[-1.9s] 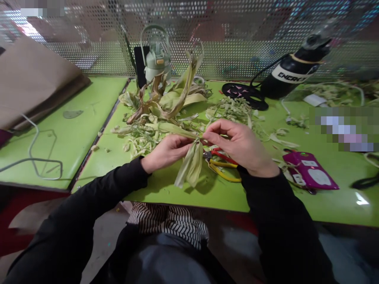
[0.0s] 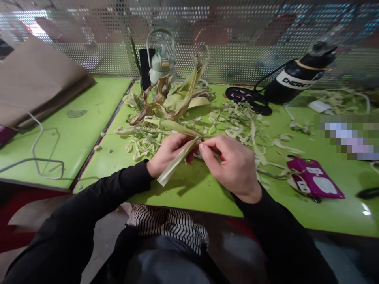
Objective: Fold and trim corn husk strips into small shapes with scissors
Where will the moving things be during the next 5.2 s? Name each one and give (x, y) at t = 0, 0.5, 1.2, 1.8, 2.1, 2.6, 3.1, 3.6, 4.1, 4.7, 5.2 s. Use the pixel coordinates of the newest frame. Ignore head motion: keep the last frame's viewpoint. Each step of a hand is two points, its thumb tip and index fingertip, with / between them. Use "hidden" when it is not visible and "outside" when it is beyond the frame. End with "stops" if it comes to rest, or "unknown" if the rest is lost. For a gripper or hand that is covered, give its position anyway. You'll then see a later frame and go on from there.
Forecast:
knotted bunch of pale green corn husk strips: (198, 138) (197, 139) (208, 166) (205, 158) (205, 159) (209, 166) (205, 153) (201, 139) (200, 139) (197, 138) (199, 142)
left hand: (203, 141)/(201, 147) (203, 148)/(205, 147) (210, 174)/(202, 179) (208, 163)/(199, 167) (204, 164)/(200, 171) (212, 173)/(206, 181) (206, 159)/(200, 164) (199, 143)/(202, 147) (201, 141)/(199, 145) (199, 140)/(193, 140) (198, 146)/(198, 143)
right hand: (201, 145)/(202, 152) (202, 148)/(199, 151) (218, 123)/(211, 127) (211, 136)/(207, 148) (211, 136)/(207, 149) (212, 162)/(214, 160) (209, 144)/(203, 148) (208, 138)/(209, 141) (205, 145)/(204, 143) (201, 145)/(201, 145) (207, 141)/(207, 151)

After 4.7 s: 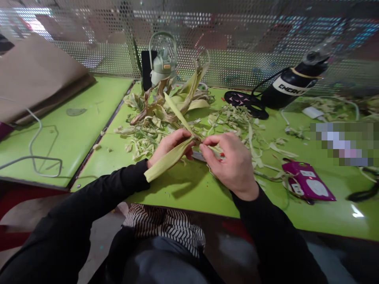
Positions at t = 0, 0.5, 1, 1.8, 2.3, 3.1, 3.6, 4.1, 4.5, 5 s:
knotted bunch of pale green corn husk strips: (197, 140) (199, 143) (197, 142) (193, 138) (194, 139) (205, 149) (206, 150) (207, 156) (205, 156) (201, 143)
left hand: (199, 141)/(193, 141) (197, 148)/(197, 144) (202, 148)/(194, 146) (196, 138)/(197, 140) (193, 139)/(196, 138) (204, 153)/(206, 154) (206, 152)/(206, 158) (208, 156)/(204, 158) (201, 152)/(196, 165) (201, 140)/(197, 145)
right hand: (201, 146)/(201, 146) (206, 142)/(206, 152) (206, 146)/(207, 148) (196, 159)/(189, 156) (201, 151)/(195, 146) (205, 139)/(205, 140) (210, 140)/(203, 140) (216, 144)/(201, 132) (214, 137)/(203, 134) (201, 142)/(199, 141)

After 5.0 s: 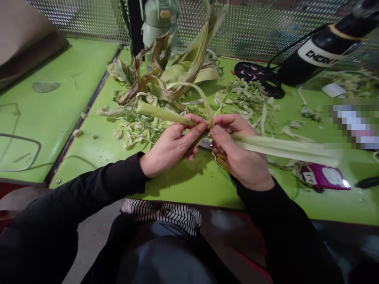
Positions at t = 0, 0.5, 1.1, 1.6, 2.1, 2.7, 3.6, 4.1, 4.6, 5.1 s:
knotted bunch of pale green corn husk strips: (211, 127) (210, 132) (208, 132) (211, 135) (192, 121) (199, 115) (209, 130) (193, 113) (201, 114) (223, 121)
left hand: (211, 123)/(205, 129) (205, 126)/(201, 135) (203, 124)/(201, 129) (209, 134)/(209, 137) (193, 117)/(194, 120) (198, 109)/(200, 110) (210, 133)/(201, 131) (195, 109)/(198, 107) (199, 120)/(203, 105) (197, 139)/(218, 115)
right hand: (212, 126)/(208, 124) (222, 124)/(219, 126) (218, 123)/(217, 127) (211, 122)/(215, 126) (219, 116)/(216, 131) (205, 142)/(199, 137) (261, 110)/(231, 99) (200, 136)/(195, 125) (204, 136)/(194, 130) (240, 118)/(239, 117)

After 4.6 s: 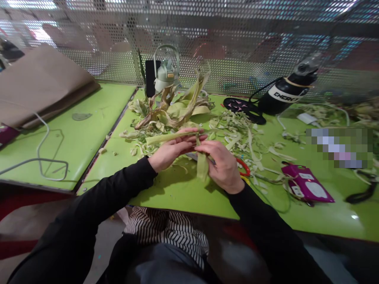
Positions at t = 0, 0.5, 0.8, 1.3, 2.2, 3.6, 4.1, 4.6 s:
knotted bunch of pale green corn husk strips: (197, 138) (212, 143) (213, 148) (204, 133) (218, 122) (203, 131) (197, 135) (199, 138)
left hand: (196, 142)/(198, 132) (195, 156)/(208, 139) (201, 157)/(211, 147) (198, 151)/(208, 134) (156, 128)/(156, 126) (207, 138)/(202, 144) (202, 134)/(199, 132) (196, 139)/(201, 139)
right hand: (200, 154)/(193, 149) (224, 141)/(223, 141) (222, 137)/(222, 140) (203, 143)/(204, 128) (222, 132)/(220, 113) (199, 118)/(205, 113) (200, 142)/(191, 140) (202, 148)/(197, 144)

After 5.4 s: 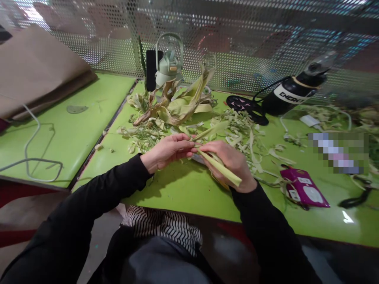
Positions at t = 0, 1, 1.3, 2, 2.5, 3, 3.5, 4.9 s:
left hand: (194, 144)/(191, 142) (199, 146)/(198, 146) (200, 148)/(197, 149) (195, 142)/(190, 147) (199, 156)/(200, 159) (200, 157)/(202, 160) (200, 153)/(203, 155) (197, 150)/(198, 153)
right hand: (203, 155)/(197, 150) (200, 146)/(200, 149) (200, 152)/(193, 146) (212, 139)/(217, 131) (203, 138)/(199, 141) (201, 151)/(194, 146) (200, 150)/(198, 144) (197, 152)/(194, 150)

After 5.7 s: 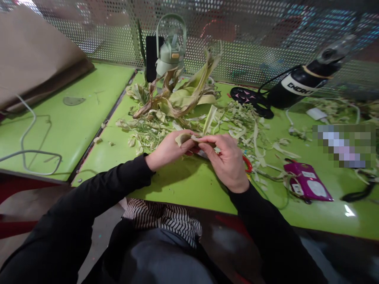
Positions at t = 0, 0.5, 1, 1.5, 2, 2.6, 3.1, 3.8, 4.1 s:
knotted bunch of pale green corn husk strips: (198, 138) (198, 138) (199, 138) (199, 139) (200, 141) (207, 141) (210, 137) (202, 140) (204, 138)
left hand: (198, 139)/(200, 140) (200, 138)/(201, 140) (199, 138)/(201, 137) (197, 143)/(203, 139) (193, 150)/(203, 141) (202, 145)/(206, 143) (202, 146)/(206, 144) (202, 147)/(206, 150) (204, 151)/(207, 150)
right hand: (198, 144)/(198, 141) (197, 145)/(199, 145) (201, 142)/(201, 143) (200, 144)/(200, 145) (201, 144)/(203, 147) (210, 144)/(206, 147) (207, 144)/(203, 143) stops

